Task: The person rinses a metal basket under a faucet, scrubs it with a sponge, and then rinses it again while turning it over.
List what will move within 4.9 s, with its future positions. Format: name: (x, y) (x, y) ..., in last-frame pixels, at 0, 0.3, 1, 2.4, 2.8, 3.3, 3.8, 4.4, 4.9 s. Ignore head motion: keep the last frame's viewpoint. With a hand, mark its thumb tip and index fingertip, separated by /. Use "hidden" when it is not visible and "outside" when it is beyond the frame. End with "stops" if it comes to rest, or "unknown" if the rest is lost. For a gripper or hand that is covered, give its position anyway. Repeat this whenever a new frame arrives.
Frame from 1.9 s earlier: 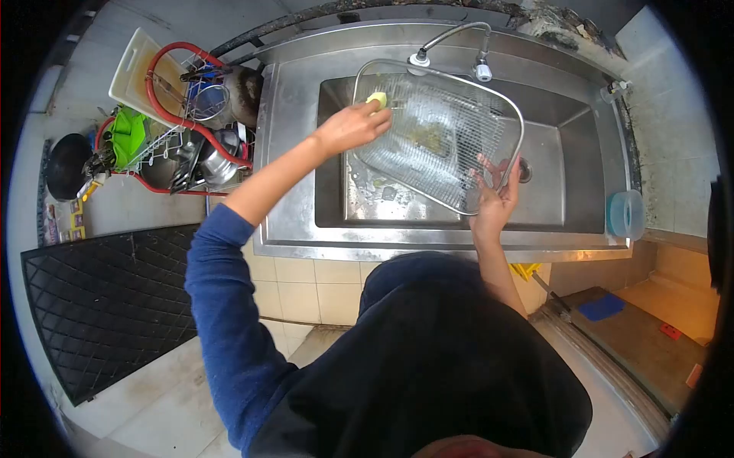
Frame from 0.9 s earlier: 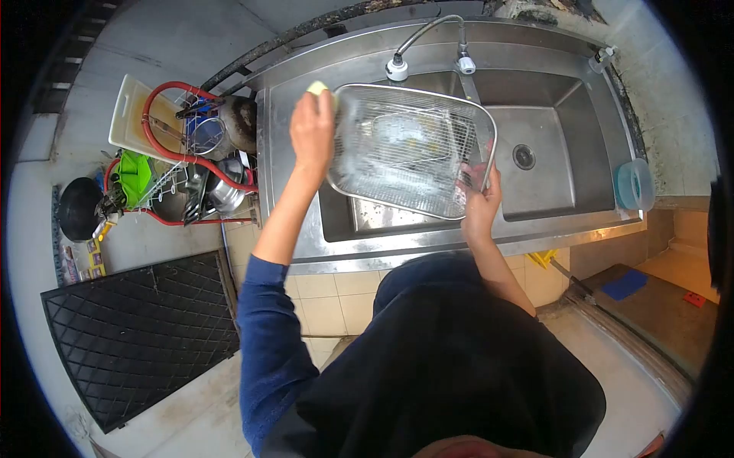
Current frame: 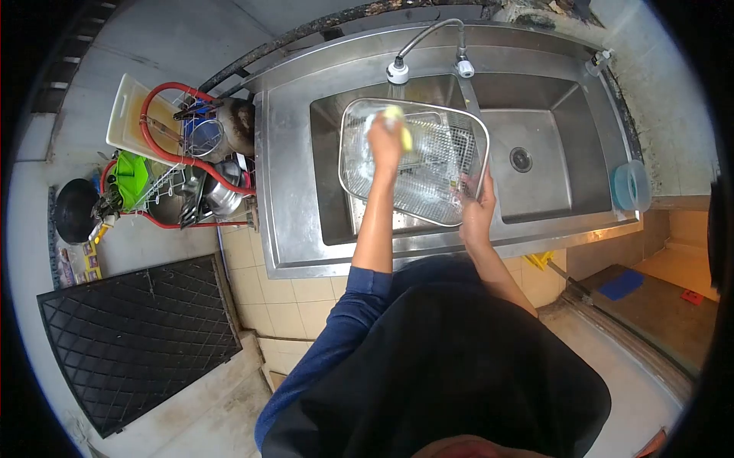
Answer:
rectangular metal mesh basket: (413, 159) (419, 160) (407, 163) (406, 154) (415, 142) (400, 164) (414, 144) (424, 132) (430, 135)
yellow sponge: (398, 124) (383, 122) (429, 131) (481, 161) (491, 187) (482, 113) (495, 146) (475, 174) (434, 157)
left hand: (400, 121)/(394, 118) (388, 129)/(375, 121) (436, 144)/(429, 128) (470, 154)/(465, 155) (488, 197)/(483, 182) (484, 142)/(470, 117) (481, 166)/(479, 146) (453, 203)/(461, 190) (459, 192)/(464, 179)
right hand: (460, 197)/(480, 158) (470, 190)/(511, 153) (468, 191)/(510, 149) (479, 193)/(515, 148) (493, 190)/(527, 145) (479, 190)/(515, 144) (493, 187)/(528, 145) (501, 179)/(538, 135) (496, 178)/(547, 137)

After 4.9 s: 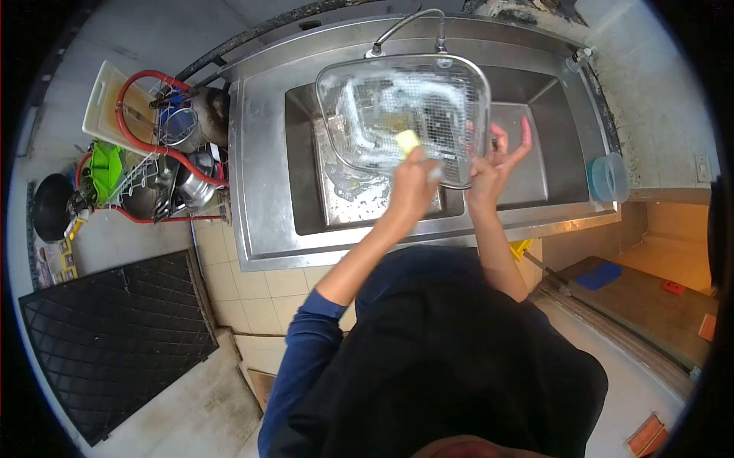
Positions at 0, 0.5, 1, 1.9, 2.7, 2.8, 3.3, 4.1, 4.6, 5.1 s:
rectangular metal mesh basket: (405, 117) (451, 115) (524, 124) (578, 145) (562, 166) (557, 169) (424, 144) (369, 123) (370, 118) (368, 116)
yellow sponge: (408, 144) (434, 144) (506, 140) (507, 101) (608, 179) stops
left hand: (434, 175)/(439, 162) (449, 164)/(455, 132) (546, 172)/(559, 154) (565, 130)/(573, 110) (635, 185)/(635, 177) (619, 164)/(620, 159) (373, 160)/(355, 153) (337, 127)/(337, 118) (343, 124)/(339, 108) (340, 126)/(339, 103)
right hand: (473, 160)/(524, 121) (511, 172)/(553, 139) (570, 187)/(599, 163) (607, 192)/(635, 165) (578, 211)/(592, 204) (575, 209)/(589, 201) (486, 149)/(484, 118) (359, 56)/(356, 52) (362, 54)/(366, 42) (363, 60)/(365, 49)

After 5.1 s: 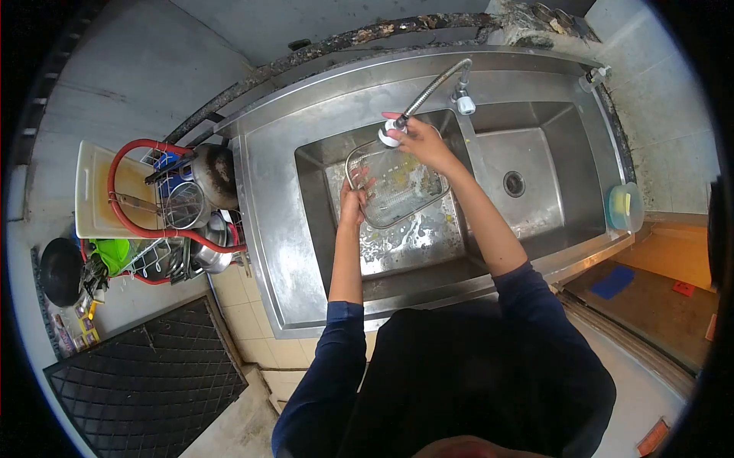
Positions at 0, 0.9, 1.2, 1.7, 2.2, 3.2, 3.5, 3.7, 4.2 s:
rectangular metal mesh basket: (393, 182) (388, 178) (391, 164) (389, 160) (393, 156) (382, 186) (368, 183) (410, 172) (417, 167)
left hand: (365, 198)/(359, 167) (400, 168)/(383, 139) (406, 160)/(365, 123) (405, 157)/(360, 119) (369, 137)/(324, 133) (350, 162)/(346, 161) (338, 175)/(325, 169) (372, 160)/(367, 156) (386, 139)/(376, 129)
right hand: (391, 135)/(390, 116) (421, 147)/(412, 141) (428, 139)/(422, 133) (424, 137)/(417, 125) (436, 132)/(426, 123) (411, 154)/(418, 159) (391, 156)/(403, 147) (433, 159)/(451, 143) (441, 172)/(469, 150)

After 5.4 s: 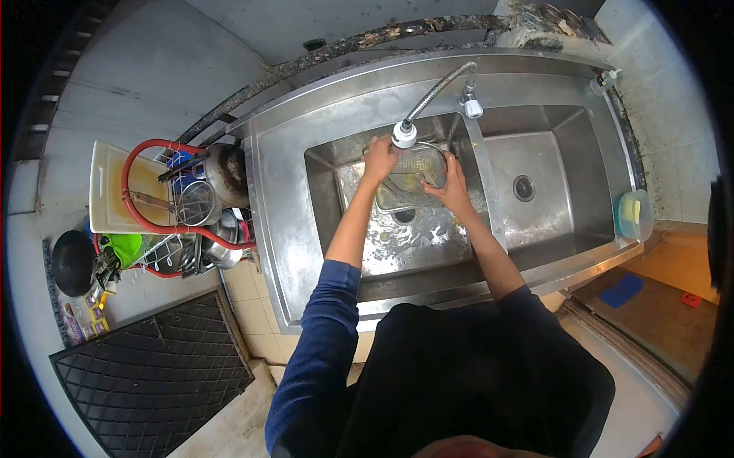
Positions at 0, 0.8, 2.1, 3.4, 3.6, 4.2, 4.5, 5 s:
rectangular metal mesh basket: (412, 174) (441, 163) (398, 190) (403, 185) (406, 190) (404, 188) (402, 184) (380, 191)
left hand: (408, 155)/(398, 142) (408, 134)/(406, 129) (365, 161)/(378, 163) (363, 179)/(374, 178) (361, 184)/(374, 179) (370, 206)/(373, 203) (359, 205)/(369, 212) (345, 219)/(355, 215)
right hand: (423, 184)/(444, 150) (456, 179)/(478, 165) (391, 139)/(380, 124) (393, 135)/(393, 124) (395, 140)/(389, 141) (402, 137)/(402, 132) (401, 135)/(400, 124) (398, 112)/(378, 121)

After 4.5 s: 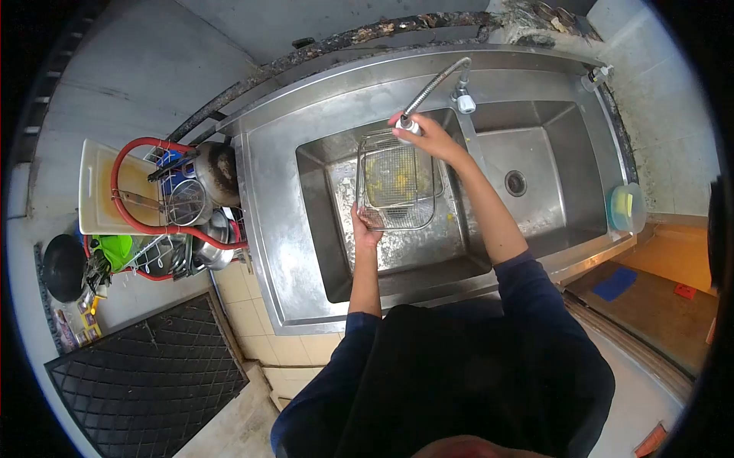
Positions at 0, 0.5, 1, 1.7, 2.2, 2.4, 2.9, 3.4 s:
rectangular metal mesh basket: (396, 180) (374, 187) (370, 190) (388, 179) (383, 179) (382, 181) (390, 179) (384, 185)
flexible faucet with white spray head: (407, 128) (408, 128) (399, 131) (396, 123) (401, 123) (405, 139) (394, 138) (413, 135)
left hand: (352, 202)/(362, 208) (338, 216)/(349, 211) (336, 219)/(345, 215) (390, 230)/(392, 227) (384, 232)/(384, 229) (382, 232)/(382, 230) (387, 230)/(389, 225) (391, 230)/(388, 226)
right hand: (397, 128)/(395, 118) (391, 107)/(371, 116) (423, 111)/(395, 112) (391, 138)/(390, 113) (404, 142)/(392, 120) (407, 151)/(392, 129) (395, 155)/(382, 134) (414, 153)/(398, 127)

